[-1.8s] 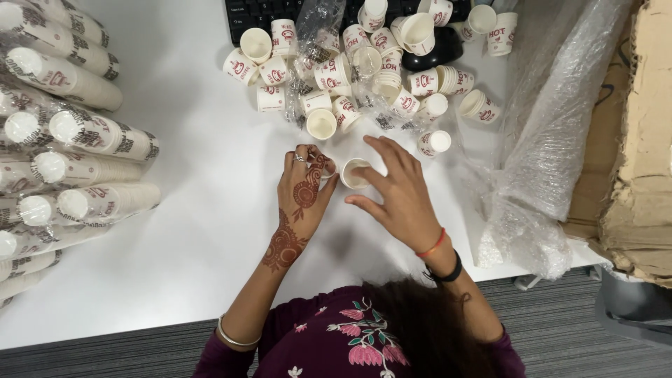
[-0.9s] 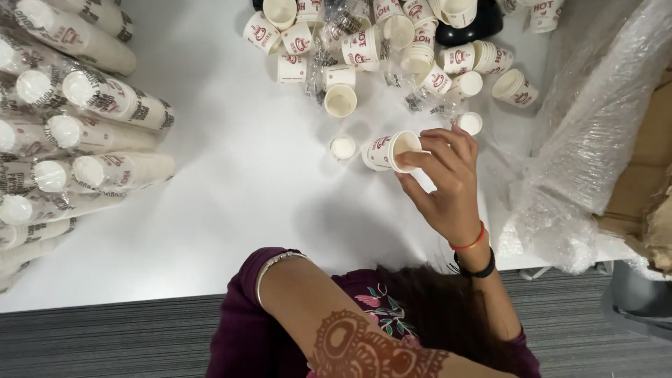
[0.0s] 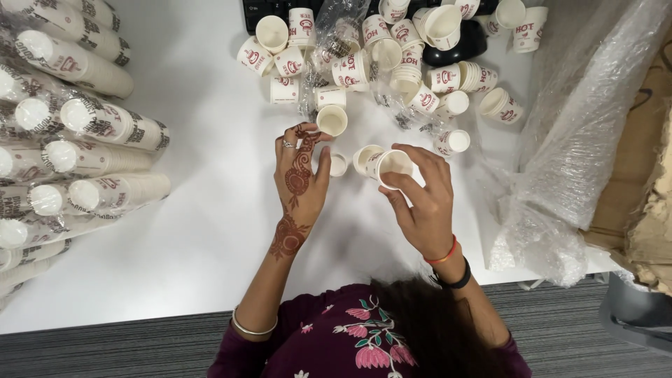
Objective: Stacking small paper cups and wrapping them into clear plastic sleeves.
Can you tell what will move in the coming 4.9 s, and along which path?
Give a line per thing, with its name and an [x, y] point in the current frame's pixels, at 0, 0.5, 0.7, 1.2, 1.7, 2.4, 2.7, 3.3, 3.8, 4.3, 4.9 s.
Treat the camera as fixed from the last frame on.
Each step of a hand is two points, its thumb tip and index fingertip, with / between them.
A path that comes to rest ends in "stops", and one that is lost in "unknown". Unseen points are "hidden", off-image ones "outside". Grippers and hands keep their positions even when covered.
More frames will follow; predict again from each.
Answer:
tall stack of paper cups: [380, 165] [370, 162] [371, 163] [368, 157] [368, 154] [378, 144] [387, 148] [402, 162] [405, 164] [417, 167] [415, 165]
short stack of white paper cups: [405, 77] [405, 77] [405, 77] [405, 77] [411, 70] [385, 135] hidden hidden hidden hidden hidden
short stack of HOT-printed paper cups: [478, 77] [478, 77] [478, 77] [478, 77] [478, 77] [478, 77] [478, 77] [458, 70] [425, 162] hidden hidden
small nested paper cups with red print: [453, 142] [453, 142] [453, 142] [453, 142] [453, 142] [453, 142] [453, 142] [453, 142] [453, 142] [450, 136] [465, 100]
left hand: [325, 148]/[322, 134] [344, 147]/[339, 128] [346, 150]/[341, 132] [369, 167]/[362, 143] [380, 170]/[374, 156] [391, 161]/[368, 114] [391, 165]/[387, 125] [403, 176]/[405, 139] [411, 181]/[405, 135] [414, 181]/[418, 143] [412, 180]/[417, 141]
right hand: [381, 189]/[384, 178] [364, 183]/[371, 171] [358, 187]/[370, 173] [432, 93]/[440, 73] [429, 70]/[426, 54] [398, 129]/[390, 112] [438, 115]/[437, 99] [454, 88]/[451, 64] [410, 180]/[428, 166] [448, 156]/[442, 131] [467, 110]/[476, 87]

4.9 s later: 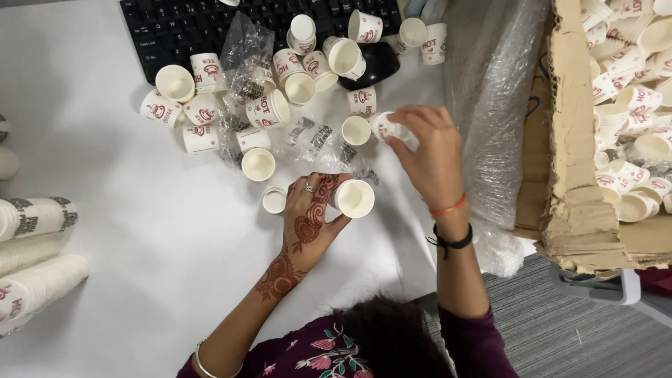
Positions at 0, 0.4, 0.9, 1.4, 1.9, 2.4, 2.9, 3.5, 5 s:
tall stack of paper cups: [352, 197] [351, 197] [347, 197] [348, 193] [355, 194] [382, 191] [399, 208] [409, 211] [429, 215]
small nested paper cups with red print: [386, 127] [375, 133] [371, 149] [371, 190] hidden hidden hidden hidden hidden
small paper cup with red print: [373, 131] [373, 135] [369, 151] [368, 191] hidden hidden hidden hidden hidden
clear printed plastic sleeve: [329, 147] [329, 147] [329, 147] [329, 147] [329, 147] [329, 147] [349, 153] [347, 123] [350, 147]
left hand: [352, 212]/[348, 176] [351, 212]/[346, 176] [350, 210]/[344, 172] [354, 207]/[344, 172] [348, 213]/[343, 174] [288, 138]/[281, 118] [313, 131]/[310, 112] [309, 165]/[312, 151] [337, 222]/[331, 201]
right hand: [389, 138]/[392, 117] [373, 149]/[371, 118] [371, 162]/[372, 136] [356, 207]/[372, 194] [339, 220]/[357, 204] [357, 206]/[427, 168] [388, 221]/[426, 181] [404, 227]/[433, 176] [418, 224]/[467, 199]

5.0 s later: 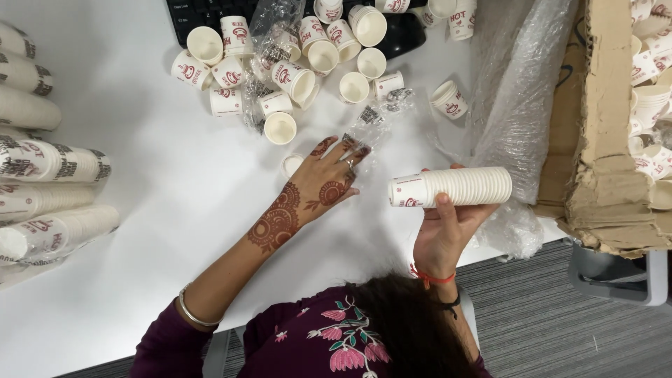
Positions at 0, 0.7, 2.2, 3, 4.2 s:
tall stack of paper cups: [450, 188] [449, 219] [422, 217] [385, 190] [389, 194]
clear printed plastic sleeve: [375, 118] [390, 123] [391, 125] [362, 121] [364, 124]
left hand: [356, 192]/[352, 172] [384, 183]/[390, 159] [384, 192]/[409, 158] [365, 187]/[382, 151] [377, 194]/[394, 155]
right hand: [439, 195]/[492, 175] [426, 228]/[508, 212] [398, 212]/[451, 235] [381, 211]/[397, 199] [384, 215]/[393, 212]

